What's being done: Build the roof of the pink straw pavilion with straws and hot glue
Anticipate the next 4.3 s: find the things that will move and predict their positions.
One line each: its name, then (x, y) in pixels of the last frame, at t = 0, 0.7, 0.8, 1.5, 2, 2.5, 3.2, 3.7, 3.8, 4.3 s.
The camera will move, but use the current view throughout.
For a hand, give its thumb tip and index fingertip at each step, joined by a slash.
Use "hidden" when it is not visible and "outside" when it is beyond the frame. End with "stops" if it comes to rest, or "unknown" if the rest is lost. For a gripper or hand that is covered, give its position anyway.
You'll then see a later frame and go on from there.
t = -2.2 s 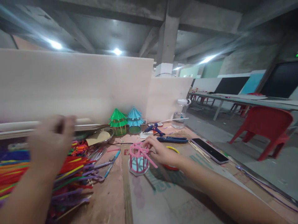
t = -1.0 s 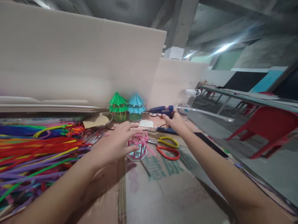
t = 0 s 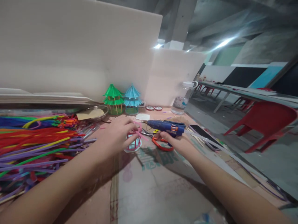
pink straw pavilion frame: (133, 140) (131, 140) (131, 140) (131, 137) (130, 134) stops
blue hot glue gun: (168, 128) (160, 137) (160, 137) (160, 137) (161, 136) (161, 135) (161, 136) stops
left hand: (139, 133)/(141, 131) (137, 129)/(139, 130) (139, 129)/(140, 129) (130, 144)/(131, 117) (130, 140)/(133, 118) (130, 140)/(133, 120) (130, 140)/(133, 120) (130, 141)/(133, 120) (130, 141)/(133, 120) (128, 139)/(131, 119)
right hand: (158, 132)/(156, 137) (154, 142)/(161, 149) (153, 143)/(160, 148) (153, 142)/(161, 150) (154, 141)/(160, 143) (153, 140)/(157, 143) (153, 140)/(157, 143) (153, 140)/(155, 141) (153, 140)/(156, 142) (149, 142)/(153, 144)

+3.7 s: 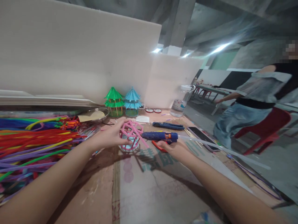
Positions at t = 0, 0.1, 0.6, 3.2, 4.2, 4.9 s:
blue hot glue gun: (161, 137) (160, 137) (159, 138) (148, 114) stops
left hand: (131, 142)/(134, 122) (131, 142)/(134, 122) (129, 140)/(132, 121) (128, 150)/(129, 131) (130, 147)/(129, 130) (131, 147)/(129, 131)
right hand: (153, 141)/(155, 143) (153, 141)/(156, 143) (150, 143)/(153, 145) (148, 117)/(149, 114) (148, 140)/(145, 137) (148, 142)/(146, 145)

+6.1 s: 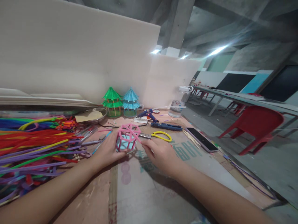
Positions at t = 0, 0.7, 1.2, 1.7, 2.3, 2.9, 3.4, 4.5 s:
right hand: (144, 145)/(141, 147) (144, 146)/(137, 140) (144, 145)/(141, 142) (144, 146)/(139, 145) (144, 143)/(137, 140) (141, 127)/(140, 122) (150, 125)/(150, 124) (141, 134)/(137, 133)

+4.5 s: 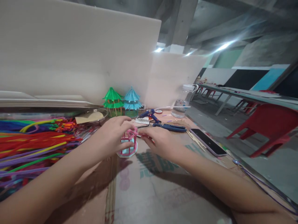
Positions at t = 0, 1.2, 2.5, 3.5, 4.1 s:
left hand: (131, 141)/(136, 130) (133, 141)/(138, 125) (125, 125)/(122, 127) (127, 122)/(118, 123) (112, 108)/(110, 116)
right hand: (141, 137)/(137, 135) (140, 138)/(136, 139) stops

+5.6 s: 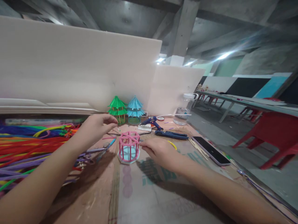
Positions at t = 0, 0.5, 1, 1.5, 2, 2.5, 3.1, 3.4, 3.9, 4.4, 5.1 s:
left hand: (118, 125)/(116, 127) (116, 127)/(114, 128) (121, 126)/(120, 127) (120, 129)/(119, 131) (138, 143)/(143, 141) (131, 131)/(130, 127) (133, 148)/(136, 128) (132, 147)/(136, 129) (135, 148)/(139, 141) (134, 148)/(137, 143) (132, 148)/(138, 131)
right hand: (142, 147)/(137, 146) (142, 147)/(138, 146) (143, 146)/(138, 145) (144, 144)/(139, 142) (142, 144)/(142, 145) (143, 142)/(143, 142) (142, 146)/(137, 144) (143, 146)/(138, 145) (144, 145)/(137, 145) (143, 146)/(137, 145) (142, 145)/(138, 142)

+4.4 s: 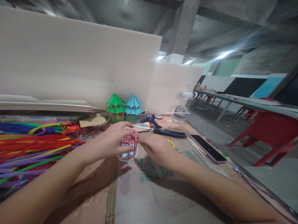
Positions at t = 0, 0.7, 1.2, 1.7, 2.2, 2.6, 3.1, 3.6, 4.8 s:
left hand: (132, 146)/(136, 141) (130, 146)/(136, 129) (132, 146)/(136, 127) (132, 146)/(135, 128) (122, 123)/(123, 123) (123, 139)/(127, 135) (125, 138)/(126, 139) unknown
right hand: (141, 144)/(135, 142) (140, 143)/(136, 140) (140, 145)/(134, 141) (140, 145)/(134, 142) (140, 145)/(134, 142) (140, 145)/(134, 141) (140, 145)/(134, 141) (141, 144)/(135, 137) (134, 153)/(133, 152)

